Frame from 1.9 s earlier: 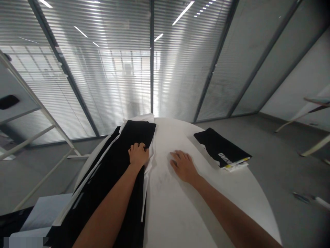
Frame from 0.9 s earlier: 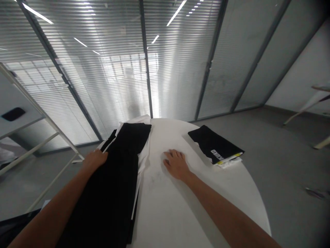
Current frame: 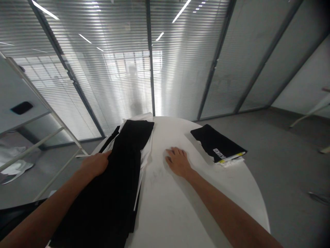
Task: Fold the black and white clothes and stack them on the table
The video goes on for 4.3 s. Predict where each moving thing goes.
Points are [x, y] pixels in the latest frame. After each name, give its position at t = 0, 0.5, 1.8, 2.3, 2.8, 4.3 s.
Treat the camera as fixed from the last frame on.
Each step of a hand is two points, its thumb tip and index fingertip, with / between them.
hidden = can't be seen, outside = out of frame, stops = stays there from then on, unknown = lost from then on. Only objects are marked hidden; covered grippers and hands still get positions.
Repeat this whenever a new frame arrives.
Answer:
black Nike T-shirt: [112, 179] [113, 180] [144, 170] [152, 174] [152, 176] [155, 167]
left hand: [106, 160]/[113, 152] [106, 164]/[105, 165] [155, 185]/[154, 178] [166, 203]/[174, 199] unknown
right hand: [167, 157]/[167, 151] [167, 157]/[167, 151] [187, 160]/[184, 160] [192, 155]/[191, 151] [162, 149]/[153, 143] [170, 134]/[171, 128]

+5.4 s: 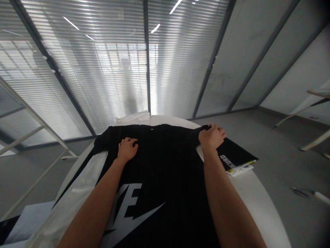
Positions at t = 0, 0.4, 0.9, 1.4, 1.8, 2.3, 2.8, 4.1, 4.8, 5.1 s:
left hand: [136, 144]/[137, 140] [136, 144]/[137, 140] [134, 143]/[135, 139] [101, 143]/[96, 142] [101, 141]/[100, 136] [103, 134]/[107, 130] [127, 142]/[134, 139] [139, 145]/[138, 138] stops
right hand: [208, 130]/[209, 125] [162, 140]/[160, 135] [157, 144]/[158, 138] [157, 144]/[158, 138] unknown

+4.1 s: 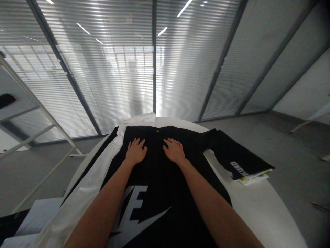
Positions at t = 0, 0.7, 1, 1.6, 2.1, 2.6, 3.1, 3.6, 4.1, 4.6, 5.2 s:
black Nike T-shirt: [159, 180] [160, 181] [160, 181] [159, 180] [158, 180] [159, 181] [158, 181] [159, 181] [159, 181] [161, 182] [167, 182]
left hand: [146, 147]/[144, 140] [145, 147]/[144, 140] [145, 147]/[144, 140] [145, 146]/[144, 140] [145, 147]/[144, 140] [145, 146]/[144, 140] [145, 146]/[143, 140] [145, 146]/[144, 140] [145, 146]/[144, 140] [154, 136]/[156, 131] [178, 132]/[178, 131]
right hand: [165, 145]/[164, 140] [206, 136]/[210, 129] [204, 138]/[204, 133] [193, 138]/[187, 130] [178, 142]/[178, 137] [178, 142]/[180, 136] [188, 143]/[187, 138] [190, 147]/[188, 140] [191, 145]/[188, 137] [188, 144]/[183, 132] [185, 151]/[178, 141]

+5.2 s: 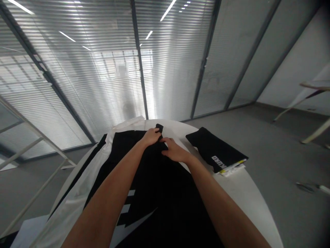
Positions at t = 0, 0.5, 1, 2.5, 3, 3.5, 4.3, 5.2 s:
black Nike T-shirt: [150, 183] [131, 186] [123, 187] [136, 186] [136, 186] [157, 180] [157, 177] [157, 182]
left hand: [160, 134]/[161, 132] [135, 133]/[136, 123] [111, 144]/[113, 138] [126, 149]/[127, 138] [126, 151]/[126, 142] [145, 143]/[147, 135] [145, 148]/[145, 141] [136, 170]/[140, 160]
right hand: [165, 152]/[160, 143] [141, 154]/[138, 148] [105, 204]/[101, 189] [159, 152]/[155, 145] [157, 156]/[150, 151] [176, 147]/[172, 144] [171, 146]/[168, 142] [162, 172]/[164, 159]

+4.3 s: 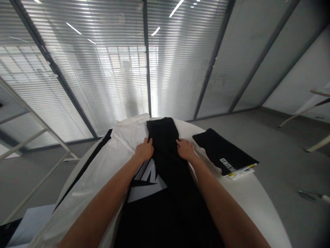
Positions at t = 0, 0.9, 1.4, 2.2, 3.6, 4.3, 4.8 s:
black Nike T-shirt: [164, 176] [165, 180] [165, 180] [169, 185] [169, 194] [170, 201] [172, 209]
left hand: [153, 146]/[152, 139] [144, 167]/[148, 157] [147, 176]/[150, 168] [161, 179]/[162, 171] [142, 247]/[157, 243] [153, 194]/[151, 194] [156, 188]/[158, 180]
right hand: [179, 146]/[176, 141] [171, 171]/[172, 158] [173, 181]/[175, 168] [168, 177]/[164, 175] [179, 178]/[181, 177] [178, 174]/[181, 176] [175, 178]/[173, 173]

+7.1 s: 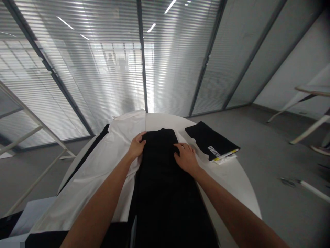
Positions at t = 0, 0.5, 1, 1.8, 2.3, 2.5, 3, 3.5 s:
black Nike T-shirt: [166, 190] [167, 190] [165, 188] [164, 183] [164, 183] [164, 183] [165, 186] [165, 188]
left hand: [146, 141]/[147, 132] [146, 142]/[143, 134] [143, 142]/[143, 134] [144, 139]/[142, 131] [144, 138]/[142, 128] [146, 139]/[144, 128] [141, 141]/[147, 137] [155, 144]/[156, 137]
right hand: [176, 152]/[174, 145] [177, 152]/[176, 144] [178, 141]/[176, 137] [175, 137]/[174, 137] [176, 135]/[177, 132] [179, 134]/[178, 130] [179, 138]/[178, 137] [161, 142]/[160, 136]

